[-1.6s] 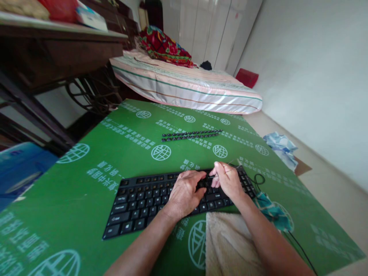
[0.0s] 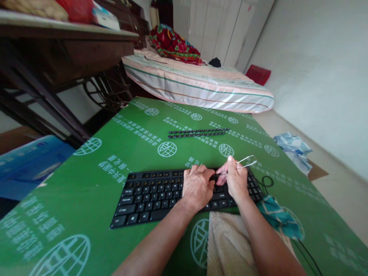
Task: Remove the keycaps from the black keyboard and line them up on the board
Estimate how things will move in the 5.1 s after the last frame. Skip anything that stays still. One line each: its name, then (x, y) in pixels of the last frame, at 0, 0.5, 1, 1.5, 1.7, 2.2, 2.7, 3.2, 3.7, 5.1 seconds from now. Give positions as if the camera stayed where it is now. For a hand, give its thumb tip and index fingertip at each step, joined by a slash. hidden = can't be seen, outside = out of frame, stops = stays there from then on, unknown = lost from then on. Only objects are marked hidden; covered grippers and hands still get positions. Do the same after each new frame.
wire keycap puller: (233, 166) (233, 170) (232, 169) (235, 170) (229, 170) (218, 173) (232, 156) (232, 157) (234, 152) (237, 147)
black keycap: hidden (209, 177) (208, 174) (207, 172) (207, 171) (208, 172) (217, 158) (220, 158) (221, 150) (227, 151)
left hand: (211, 181)/(215, 176) (211, 181)/(213, 177) (208, 178)/(211, 174) (205, 177)/(209, 171) (205, 176)/(209, 170) (207, 176)/(211, 169) (206, 174)/(206, 164) (205, 175)/(208, 168) (204, 175)/(208, 170) (192, 165)/(189, 159)
right hand: (231, 157)/(225, 169) (230, 160)/(222, 171) (228, 161)/(221, 169) (232, 162)/(225, 168) (226, 167)/(218, 165) (213, 175)/(207, 172) (219, 162)/(219, 160) (223, 161)/(221, 161) (224, 154)/(222, 152) (229, 152)/(228, 153)

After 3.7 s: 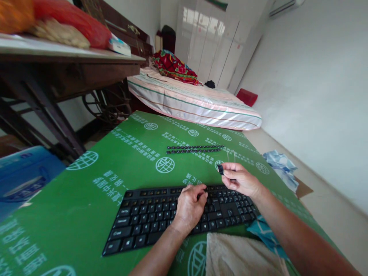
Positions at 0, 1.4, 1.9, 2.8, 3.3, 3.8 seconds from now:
wire keycap puller: (232, 170) (234, 165) (235, 165) (235, 162) stops
black keycap: (221, 169) (225, 167) (226, 167) (226, 164) stops
left hand: (204, 193)/(207, 188) (193, 182)/(189, 176) stops
right hand: (224, 172)/(222, 170) (227, 170)/(226, 170) (228, 171)/(227, 172) (229, 167)/(228, 167) stops

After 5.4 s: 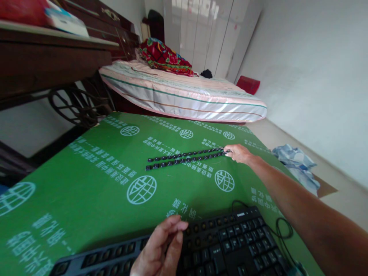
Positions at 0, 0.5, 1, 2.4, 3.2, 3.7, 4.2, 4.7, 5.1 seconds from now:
wire keycap puller: (229, 150) (230, 151) (230, 151) hidden (258, 228) (247, 228) (251, 232) (244, 231) (239, 223)
right hand: (226, 156)/(224, 154) (227, 155)/(224, 154) (227, 155)/(225, 153) (247, 149)/(255, 160) (242, 237)/(241, 233) (233, 236)/(231, 240) (237, 239)/(235, 241) (227, 236)/(229, 240) (225, 226)/(228, 231)

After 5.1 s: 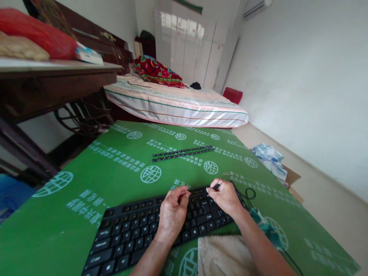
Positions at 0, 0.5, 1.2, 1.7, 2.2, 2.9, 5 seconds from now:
wire keycap puller: (217, 186) (217, 188) (219, 189) (220, 191) (225, 189) (212, 192) (219, 147)
black keycap: hidden hidden hidden hidden (210, 190) (207, 187) (215, 148)
left hand: (186, 194)/(187, 189) (193, 198)/(196, 194) (204, 196)/(211, 192) (205, 196)/(212, 192) (206, 195)/(213, 194) (207, 189)/(205, 192) unknown
right hand: (209, 189)/(211, 192) (212, 189)/(215, 190) (214, 190)/(215, 191) (214, 190)/(216, 193) (214, 188)/(219, 192) (216, 191)/(207, 185) (216, 150)/(215, 149)

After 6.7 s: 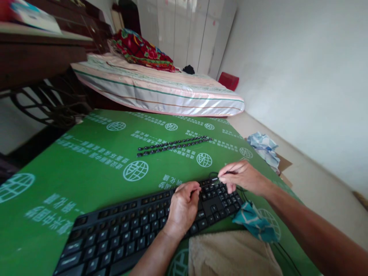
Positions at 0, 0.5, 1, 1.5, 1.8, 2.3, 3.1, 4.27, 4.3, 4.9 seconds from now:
wire keycap puller: (229, 173) (219, 179) (215, 181) (214, 182) (214, 182) (216, 182) (221, 183) (222, 186) (224, 185) (210, 188)
left hand: (196, 190)/(201, 188) (196, 192)/(201, 189) (196, 192)/(202, 191) (199, 196)/(203, 190) (199, 196)/(203, 187) (203, 197)/(205, 187) (207, 192)/(209, 189) (201, 190)/(206, 186) stops
right hand: (219, 179)/(218, 181) (208, 186)/(208, 187) (206, 189)/(206, 192) (205, 185)/(208, 188) (207, 183)/(210, 186) (210, 183)/(213, 185) (214, 182)/(218, 185) (213, 179)/(213, 184) (214, 179)/(214, 182) (205, 190)/(199, 187)

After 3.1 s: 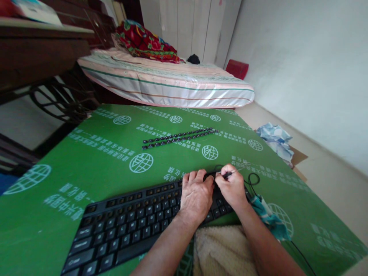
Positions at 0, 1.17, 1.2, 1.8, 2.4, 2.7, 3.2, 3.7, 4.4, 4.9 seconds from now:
wire keycap puller: (227, 176) (227, 179) (229, 178) (214, 181) (217, 172) (237, 143) (227, 131) (222, 129) stops
black keycap: hidden (207, 180) (208, 179) (204, 180) (216, 176) (230, 146) (223, 133) (219, 130) stops
left hand: (211, 184)/(214, 182) (205, 182)/(211, 179) (205, 182)/(210, 178) (204, 180)/(208, 179) (205, 182)/(208, 179) (202, 183)/(205, 176) (200, 185)/(203, 175) (201, 189)/(204, 179) stops
right hand: (219, 174)/(223, 178) (217, 172)/(217, 176) (219, 171)/(218, 175) (210, 182)/(203, 179) (219, 175)/(217, 175) (231, 150)/(230, 147) (224, 137)/(223, 135) (221, 133)/(219, 132) (220, 133)/(218, 130) (221, 129)/(220, 128)

